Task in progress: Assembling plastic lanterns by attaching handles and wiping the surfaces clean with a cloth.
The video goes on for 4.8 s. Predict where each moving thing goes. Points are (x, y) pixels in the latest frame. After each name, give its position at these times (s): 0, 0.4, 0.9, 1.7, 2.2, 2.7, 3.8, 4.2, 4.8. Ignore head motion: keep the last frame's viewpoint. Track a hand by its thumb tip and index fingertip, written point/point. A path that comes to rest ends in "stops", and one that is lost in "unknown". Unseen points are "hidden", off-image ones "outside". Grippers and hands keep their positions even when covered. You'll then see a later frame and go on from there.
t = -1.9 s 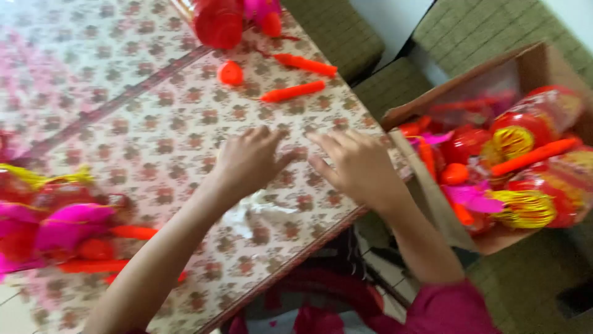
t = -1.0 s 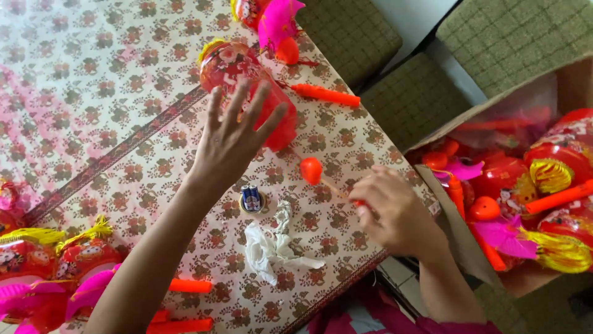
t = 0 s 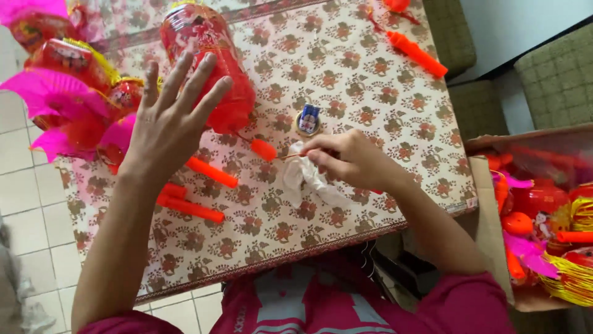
red cylindrical printed lantern: (206, 63) (201, 67) (190, 94) stops
orange tubular lantern handle: (357, 180) (317, 170) (290, 201) (295, 173) (291, 165) (295, 155) (293, 157) (295, 156) (309, 147)
left hand: (184, 114)/(225, 76) (182, 135)/(228, 84) (271, 171)/(281, 157) (284, 175)/(286, 161) (280, 170)/(269, 153) (273, 164)/(267, 150) (282, 159)/(272, 149) (279, 164)/(271, 150) (274, 155)/(268, 146)
right hand: (310, 157)/(300, 158) (272, 156)/(269, 163) (280, 166)/(282, 162) (290, 188)/(290, 179) (304, 173)/(305, 164) (314, 155)/(308, 149) (298, 163)/(296, 148) (304, 159)/(304, 152) (309, 152)/(312, 140)

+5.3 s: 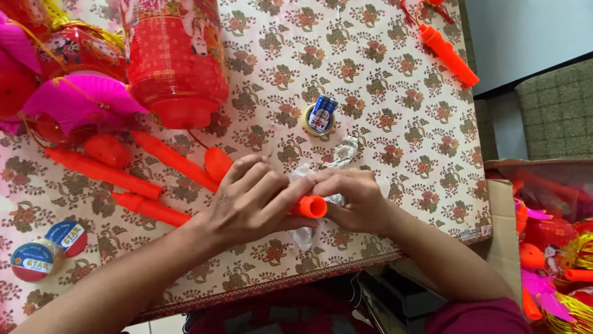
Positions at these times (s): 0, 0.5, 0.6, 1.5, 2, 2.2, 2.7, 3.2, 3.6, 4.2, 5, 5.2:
orange tubular lantern handle: (306, 203) (296, 189) (299, 184) (293, 179) (293, 174) (295, 172) (293, 173) (295, 176) (292, 177) (295, 181) (300, 179) (303, 181)
blue and white AA battery: (325, 115) (325, 115) (325, 115) (346, 134) (343, 204) (330, 195) (313, 192) hidden hidden hidden hidden hidden
blue and white AA battery: (318, 111) (318, 111) (318, 111) (318, 111) (318, 111) (318, 111) (318, 111) (318, 111) (318, 111) (321, 119) (337, 181) (328, 184)
left hand: (320, 218)/(310, 177) (296, 186)/(296, 165) (298, 182)/(302, 158) (298, 181)/(298, 166) (295, 172)/(299, 161) (294, 168)/(302, 163) (295, 176)/(301, 163) (299, 173)/(299, 164) (294, 174)/(297, 166) (293, 176)/(300, 172) (305, 182)/(306, 162) (306, 185)/(311, 162)
right hand: (302, 207)/(307, 201) (342, 127)/(341, 121) (337, 115)/(350, 79) (351, 144)/(365, 142) (339, 211)/(361, 216) (329, 204)/(346, 208) (321, 202)/(313, 200) (333, 188)/(323, 187) (337, 119)/(339, 96) (327, 123)/(335, 109) (337, 193)/(356, 181) (323, 188)/(331, 184)

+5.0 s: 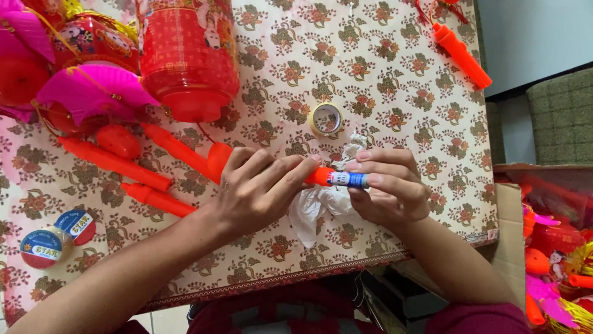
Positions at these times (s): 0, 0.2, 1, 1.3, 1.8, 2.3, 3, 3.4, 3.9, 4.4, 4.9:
orange tubular lantern handle: (310, 175) (313, 177) (320, 170) (370, 141) (332, 163) (345, 166) (329, 171) (330, 174) (330, 170) (329, 163) (331, 164)
blue and white AA battery: (348, 179) (340, 181) (348, 152) (386, 129) (315, 169) hidden hidden hidden hidden hidden hidden
left hand: (316, 179)/(317, 159) (316, 182)/(322, 158) (315, 190)/(311, 154) (295, 182)/(294, 168) (310, 174)/(310, 156) (313, 175)/(312, 157) (312, 174)/(311, 156) (317, 175)/(316, 161) (309, 173)/(311, 162) (306, 165)/(305, 154) (310, 171)/(308, 156)
right hand: (346, 191)/(366, 180) (333, 185)/(341, 181) (337, 168)/(334, 141) (389, 144)/(379, 117) (327, 171)/(317, 154) (331, 166)/(321, 172) (311, 179)/(313, 158) (330, 175)/(313, 157) (331, 173)/(328, 173) (322, 171)/(324, 152) (324, 170)/(327, 153)

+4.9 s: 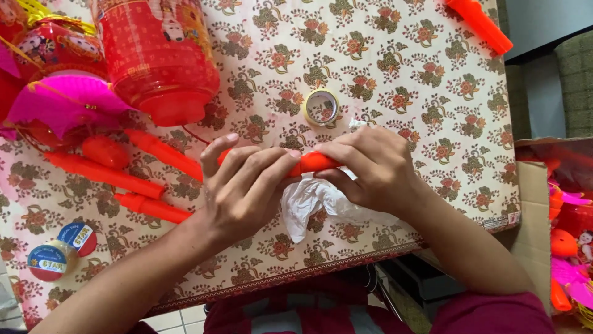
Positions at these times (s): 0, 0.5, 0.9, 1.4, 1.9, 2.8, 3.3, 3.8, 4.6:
red cylindrical printed lantern: (158, 53) (158, 53) (158, 53) (158, 53) (166, 50) (184, 35) (246, 112) (261, 127) (268, 129)
orange tubular lantern handle: (322, 161) (319, 162) (328, 169) (325, 176) (361, 155) (388, 129) (380, 118) (385, 112) (376, 111)
left hand: (299, 172)/(296, 155) (299, 172)/(294, 151) (308, 176)/(306, 161) (311, 188)/(307, 163) (288, 152)/(273, 152) (203, 57)/(165, 5) (174, 116)/(240, 90) (215, 117)/(273, 95) (208, 111)/(280, 89)
right hand: (316, 168)/(319, 149) (311, 164)/(313, 148) (318, 189)/(321, 168) (317, 183)/(316, 179) (378, 149)/(344, 161) (400, 144)/(365, 135) (396, 131)/(357, 101) (391, 132)/(355, 103) (383, 133)/(351, 117)

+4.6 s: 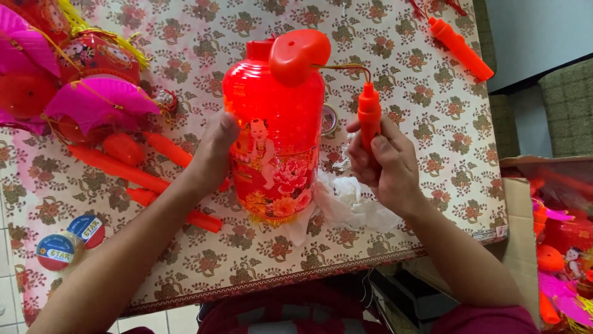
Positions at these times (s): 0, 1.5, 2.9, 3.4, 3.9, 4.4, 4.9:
red cylindrical printed lantern: (273, 135) (274, 138) (283, 173) (280, 162) (278, 156) (272, 148) (232, 57)
orange tubular lantern handle: (370, 121) (385, 109) (371, 126) (380, 129) (387, 107) (383, 115) (372, 129)
left hand: (230, 108)/(287, 97) (243, 123)/(281, 98) (274, 140)/(305, 148) (251, 120)/(291, 133) (241, 113)/(291, 114) (231, 107)/(285, 111) (264, 111)/(192, 22)
right hand: (376, 139)/(348, 126) (401, 111)/(360, 105) (386, 119)/(350, 137) (386, 125)/(361, 114) (390, 120)/(363, 113) (384, 125)/(361, 104) (385, 137)/(361, 124)

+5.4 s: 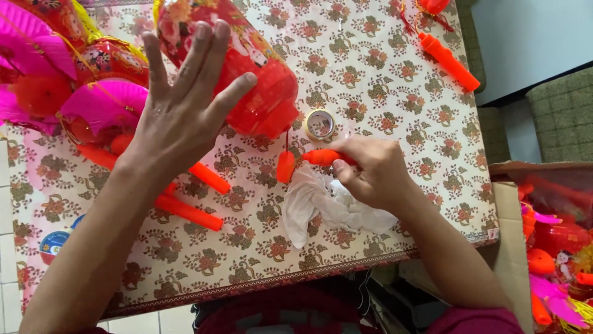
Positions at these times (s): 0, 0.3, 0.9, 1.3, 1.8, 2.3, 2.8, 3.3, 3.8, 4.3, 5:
red cylindrical printed lantern: (227, 65) (233, 75) (221, 81) stops
orange tubular lantern handle: (332, 158) (325, 160) (327, 181) (315, 177) (320, 176) (320, 186) (319, 172) (314, 169) (318, 169) (314, 175) (312, 172)
left hand: (190, 94)/(252, 70) (215, 115)/(256, 75) (316, 186)/(316, 168) (308, 182)/(306, 163) (305, 181)/(306, 169) (313, 194)/(301, 169) (303, 186)/(293, 161) (304, 181)/(297, 160) (307, 176)/(302, 159) (309, 178)/(299, 162) (307, 179)/(294, 164)
right hand: (338, 160)/(325, 154) (330, 163)/(324, 156) (317, 179)/(315, 170) (308, 182)/(305, 162) (332, 172)/(320, 170) (322, 194)/(328, 175) (341, 169)/(341, 168) (318, 170)/(312, 157) (315, 176)/(307, 150) (309, 173)/(310, 167) (307, 173)/(309, 163)

